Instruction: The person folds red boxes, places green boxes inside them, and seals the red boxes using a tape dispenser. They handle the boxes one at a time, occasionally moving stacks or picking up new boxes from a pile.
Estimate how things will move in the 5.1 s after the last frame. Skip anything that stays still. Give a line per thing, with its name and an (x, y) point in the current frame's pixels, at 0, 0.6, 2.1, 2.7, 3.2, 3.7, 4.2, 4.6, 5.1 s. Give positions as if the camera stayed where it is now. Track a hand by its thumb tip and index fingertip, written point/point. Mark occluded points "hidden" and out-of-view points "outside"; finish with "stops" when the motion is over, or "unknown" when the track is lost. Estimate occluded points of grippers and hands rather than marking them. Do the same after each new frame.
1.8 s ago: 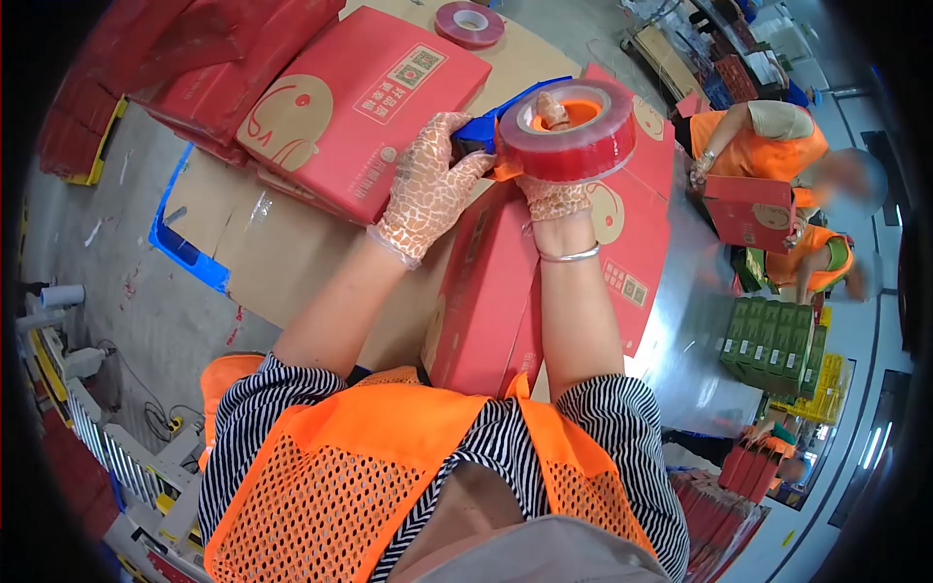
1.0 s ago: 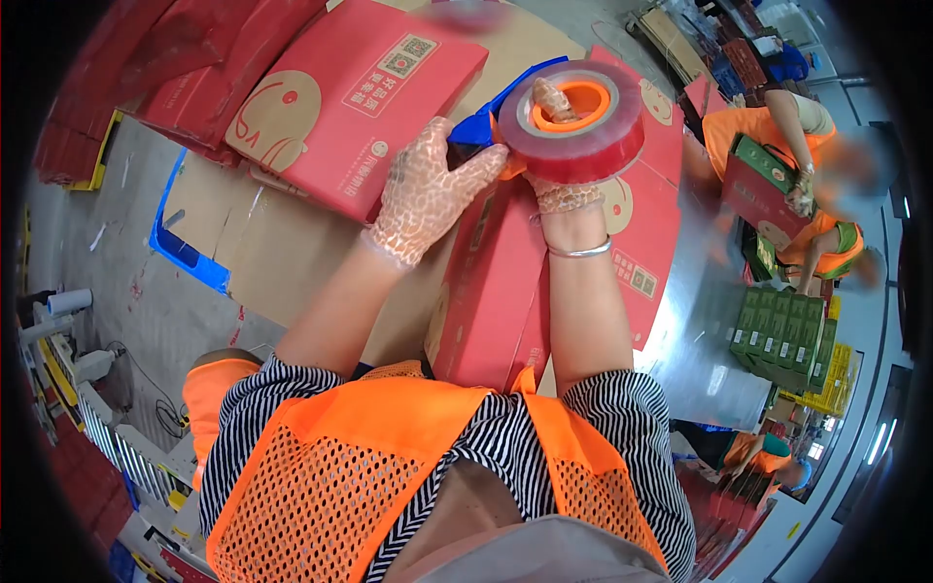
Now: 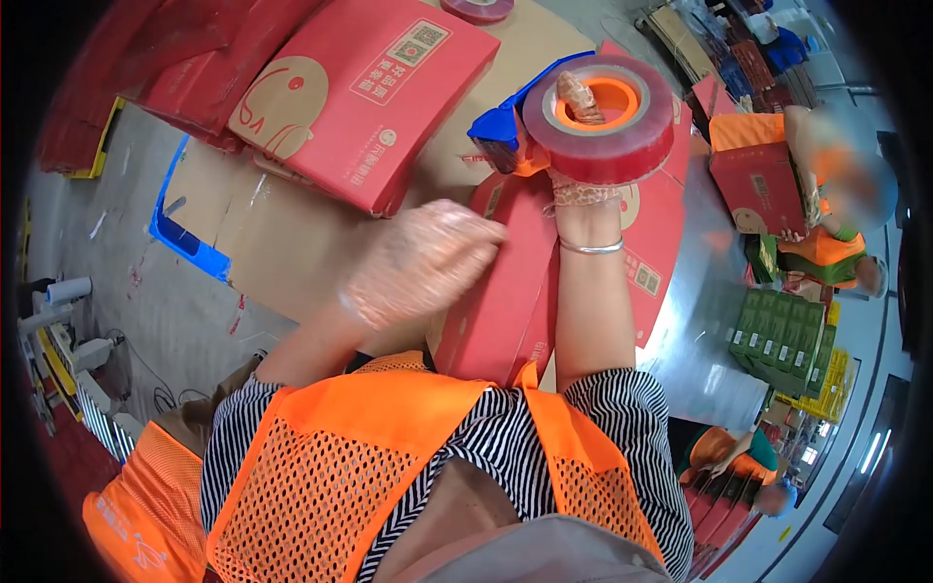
blue and orange tape dispenser with red tape roll: (586, 120) (654, 87) (571, 344) (576, 346) (491, 500) (487, 482) (480, 441) (599, 440) (635, 320)
red printed cardboard box: (503, 286) (523, 263) (509, 282) (519, 288) (523, 308) (521, 304) (531, 251) (515, 285) (495, 321)
left hand: (481, 249)/(493, 222) (561, 280)/(577, 225) (470, 404)/(508, 382) (592, 220)/(600, 161) (605, 245)/(608, 179) (606, 240)/(605, 181) (574, 156)/(572, 144) (494, 192)/(507, 206) (555, 216)/(581, 202)
right hand: (557, 113)/(566, 85) (653, 66)/(654, 56) (589, 314)/(574, 276) (606, 331)/(586, 294) (488, 472)/(507, 472) (459, 475)/(497, 477) (460, 437)/(484, 445) (582, 400)/(639, 377) (638, 267)/(638, 231)

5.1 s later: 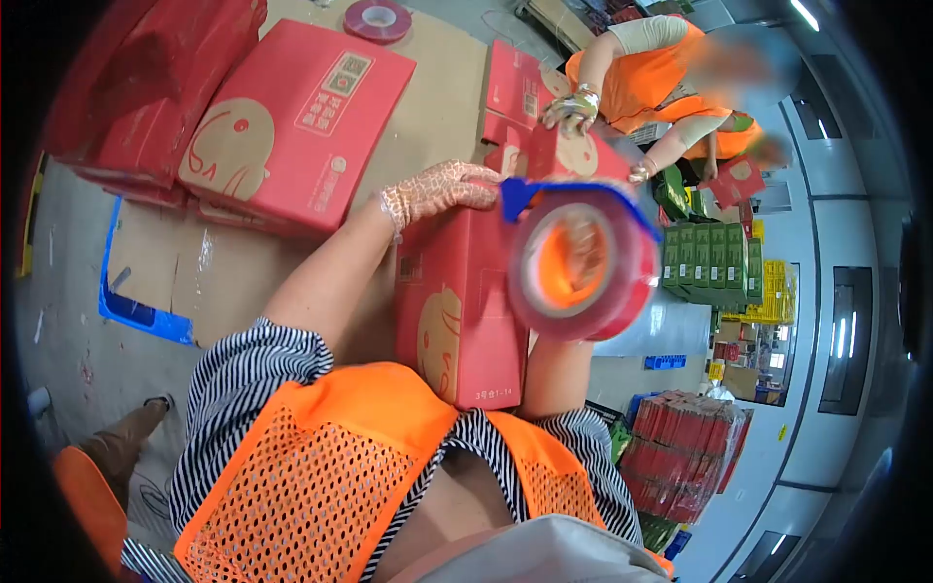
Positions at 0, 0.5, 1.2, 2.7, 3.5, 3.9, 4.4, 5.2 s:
blue and orange tape dispenser with red tape roll: (580, 255) (557, 332) (551, 419) (516, 136) (545, 118) (556, 208) (537, 220) (521, 338)
red printed cardboard box: (464, 299) (469, 286) (474, 309) (449, 278) (477, 262) (476, 272) (465, 286) (458, 299)
left hand: (497, 201)/(511, 186) (478, 204)/(501, 189) (537, 248)/(536, 217) (401, 237)/(401, 240) (515, 280)/(510, 237) (508, 279)/(514, 228) (479, 384)/(499, 335) (508, 246)/(525, 210)
right hand: (573, 219)/(566, 195) (534, 309)/(557, 271) (519, 381)/(542, 372) (532, 113)/(513, 107) (525, 99)/(531, 85) (573, 191)/(551, 173) (545, 202)/(518, 179) (500, 319)/(519, 305)

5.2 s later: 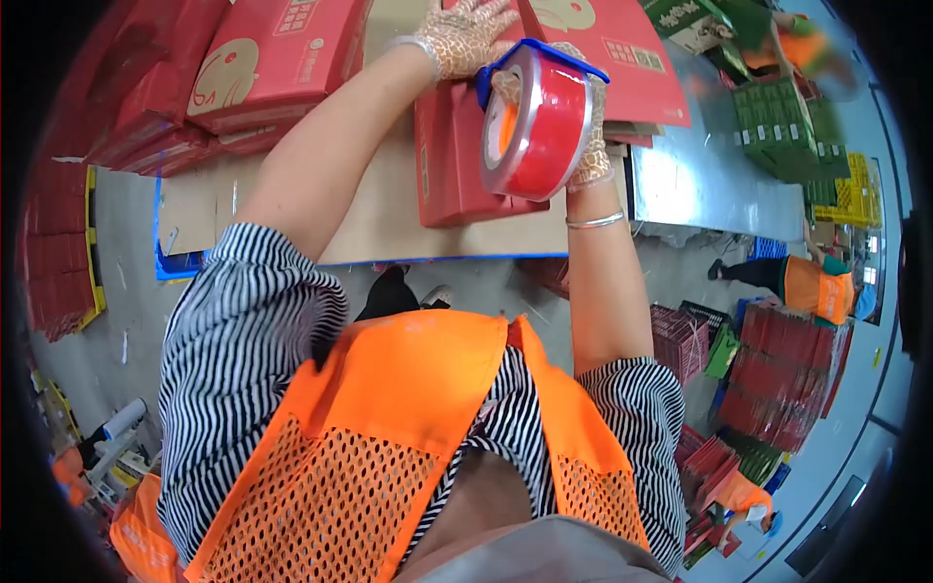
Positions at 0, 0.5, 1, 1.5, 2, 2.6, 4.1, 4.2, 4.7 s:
blue and orange tape dispenser with red tape roll: (535, 117) (517, 296) (595, 92) (550, 34) (557, 250) (522, 236) (696, 206) (692, 203) (701, 155)
red printed cardboard box: (474, 124) (482, 122) (485, 128) (503, 110) (499, 94) (411, 119) (264, 34) stops
red printed cardboard box: (612, 51) (612, 51) (612, 51) (612, 51) (612, 51) (612, 51) (612, 51) (612, 51) (604, 92)
left hand: (506, 48)/(512, 13) (511, 30)/(504, 7) (420, 58)/(436, 67) outside outside outside/(354, 15) (532, 3)/outside (571, 1)/outside (565, 62)/(532, 58)
right hand: (493, 91)/(518, 79) (494, 280)/(521, 263) (583, 59)/(580, 45) outside (602, 232)/(565, 214) (495, 230)/(494, 220) (704, 186)/(672, 167) (701, 179)/(665, 156) (705, 143)/(679, 124)

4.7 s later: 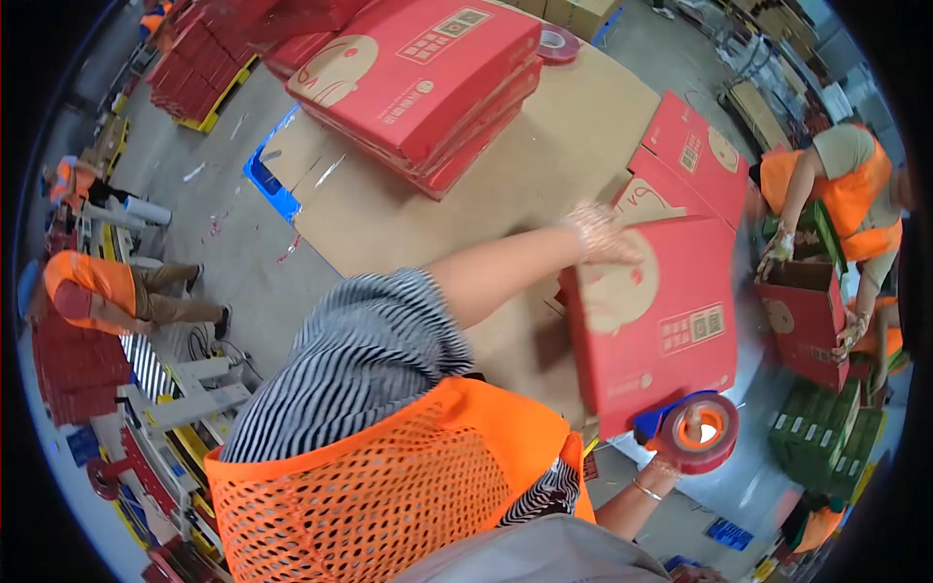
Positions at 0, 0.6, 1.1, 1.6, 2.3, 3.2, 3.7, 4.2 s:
blue and orange tape dispenser with red tape roll: (692, 430) (628, 314) (629, 399) (560, 340) (657, 344) (664, 193) (685, 187) (701, 216)
red printed cardboard box: (653, 318) (563, 305) (521, 278) (498, 272) (531, 293) (548, 286) (549, 285) (548, 275)
left hand: (631, 269)/(611, 247) (489, 283)/(484, 286) (584, 154)/(596, 140) (626, 188)/(612, 176) (615, 226)/(629, 209) (602, 270)/(607, 258) (598, 277)/(602, 267) (600, 262)/(604, 251)
right hand: (703, 422)/(698, 389) (627, 329)/(633, 271) (592, 356)/(571, 326) (604, 326)/(578, 291) (624, 341)/(644, 297) (657, 182)/(658, 171) (653, 183)/(662, 156) (719, 202)/(707, 180)

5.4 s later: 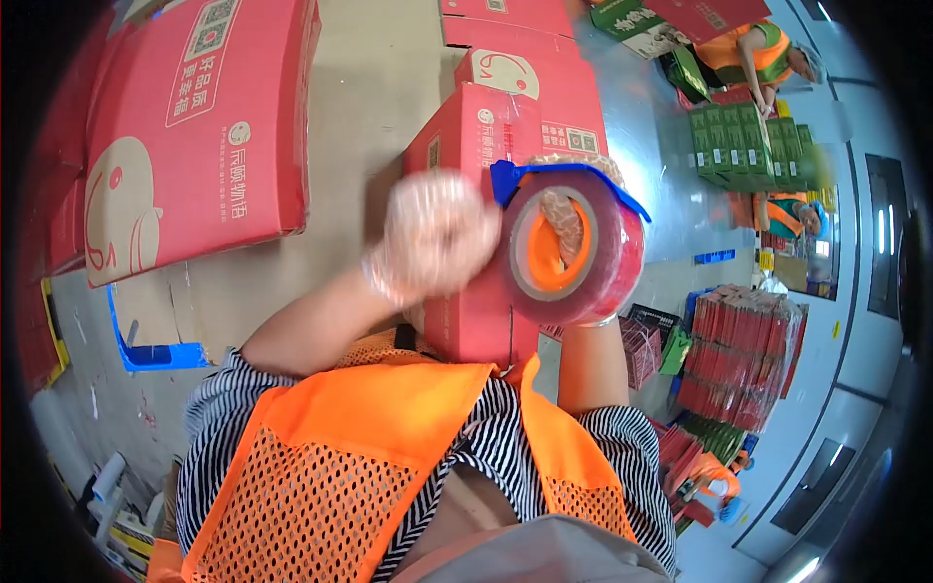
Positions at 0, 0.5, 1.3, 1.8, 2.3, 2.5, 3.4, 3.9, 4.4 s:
blue and orange tape dispenser with red tape roll: (571, 236) (533, 259) (539, 439) (510, 438) (610, 390) (594, 263) (583, 411) (681, 324) (499, 55)
red printed cardboard box: (469, 233) (464, 248) (501, 277) (510, 277) (484, 208) (481, 216) (495, 192) (472, 191) (493, 284)
left hand: (491, 217)/(492, 216) (502, 73)/(482, 70) (530, 271)/(547, 221) (536, 235)/(546, 170) (428, 149)/(424, 147) (394, 124)/(392, 108) (442, 75)/(456, 61) (401, 144)/(412, 143) (507, 266)/(533, 202)
right hand: (593, 199)/(556, 173) (558, 211)/(543, 191) (524, 414)/(539, 399) (484, 432)/(518, 428) (606, 361)/(622, 362) (589, 186)/(594, 165) (565, 374)/(581, 363) (664, 332)/(646, 256) (472, 32)/(456, 20)

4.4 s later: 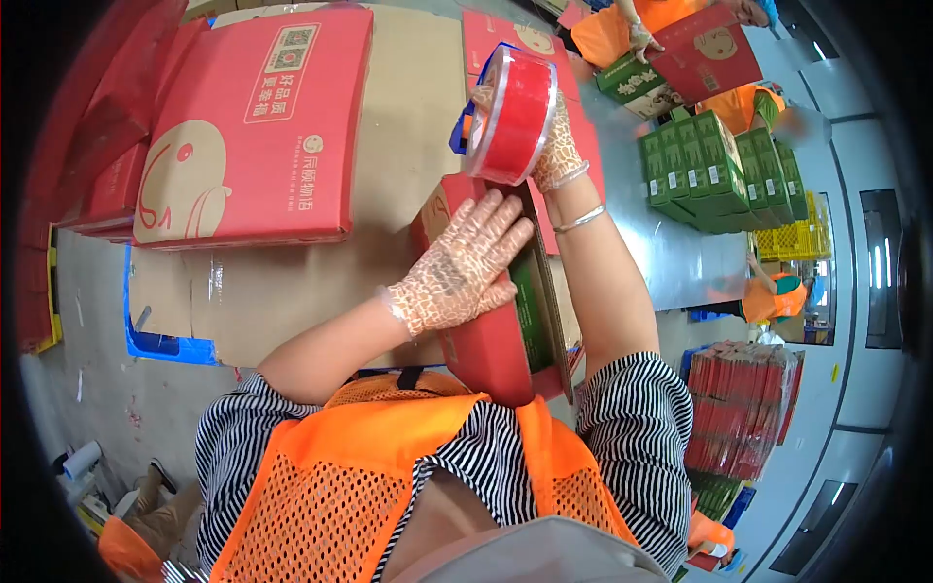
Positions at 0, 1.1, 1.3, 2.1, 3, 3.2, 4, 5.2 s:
blue and orange tape dispenser with red tape roll: (507, 115) (518, 104) (533, 115) (529, 209) (585, 389) (585, 444) (546, 443) (591, 265)
red printed cardboard box: (493, 291) (498, 274) (493, 278) (479, 299) (500, 296) (516, 318) (532, 322) (493, 224)
left hand: (505, 280)/(526, 227) (531, 264)/(507, 225) (516, 245)/(499, 225) (529, 393)/(528, 321) (536, 212)/(539, 167) (554, 304)/(573, 269) (567, 272)/(555, 217) (472, 106)/(486, 103)
right hand: (489, 96)/(477, 85) (523, 77)/(514, 67) (515, 104)/(509, 78) (541, 181)/(505, 175) (607, 354)/(589, 333) (565, 424)/(578, 400) (542, 436)/(547, 434) (583, 236)/(577, 207)

